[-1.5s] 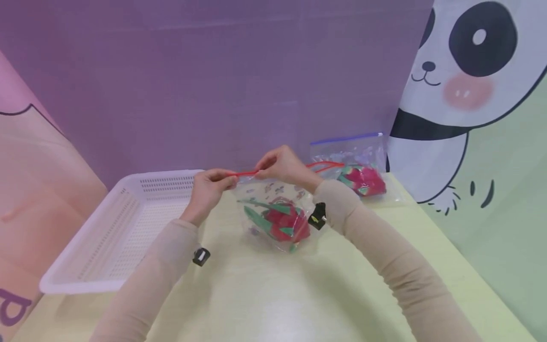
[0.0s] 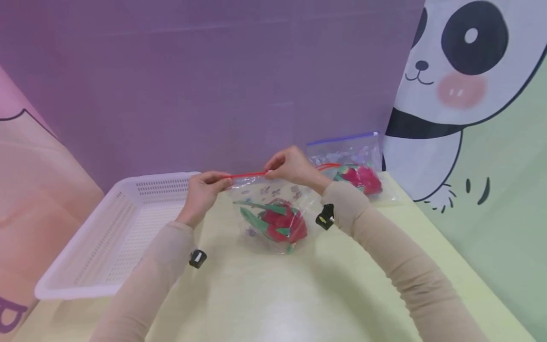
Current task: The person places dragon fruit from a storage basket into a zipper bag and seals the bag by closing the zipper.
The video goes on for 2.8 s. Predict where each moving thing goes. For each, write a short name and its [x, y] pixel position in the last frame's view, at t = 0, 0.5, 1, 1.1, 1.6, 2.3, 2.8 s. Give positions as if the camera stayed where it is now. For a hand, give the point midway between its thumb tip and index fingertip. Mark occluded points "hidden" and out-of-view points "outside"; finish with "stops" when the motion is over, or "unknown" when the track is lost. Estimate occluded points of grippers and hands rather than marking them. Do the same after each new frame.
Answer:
right hand: [267, 175] [271, 175] [276, 174] [277, 174] [283, 173] [289, 171] [293, 171]

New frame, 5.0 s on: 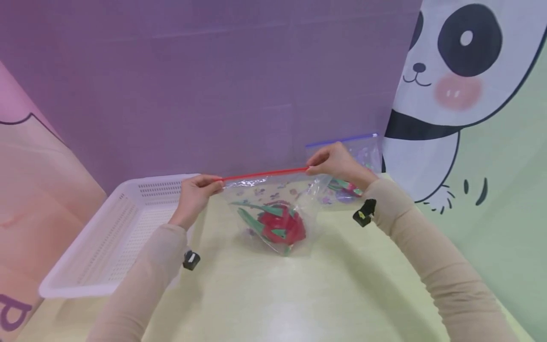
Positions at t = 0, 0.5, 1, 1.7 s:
right hand: [308, 169] [309, 168] [315, 167] [322, 165]

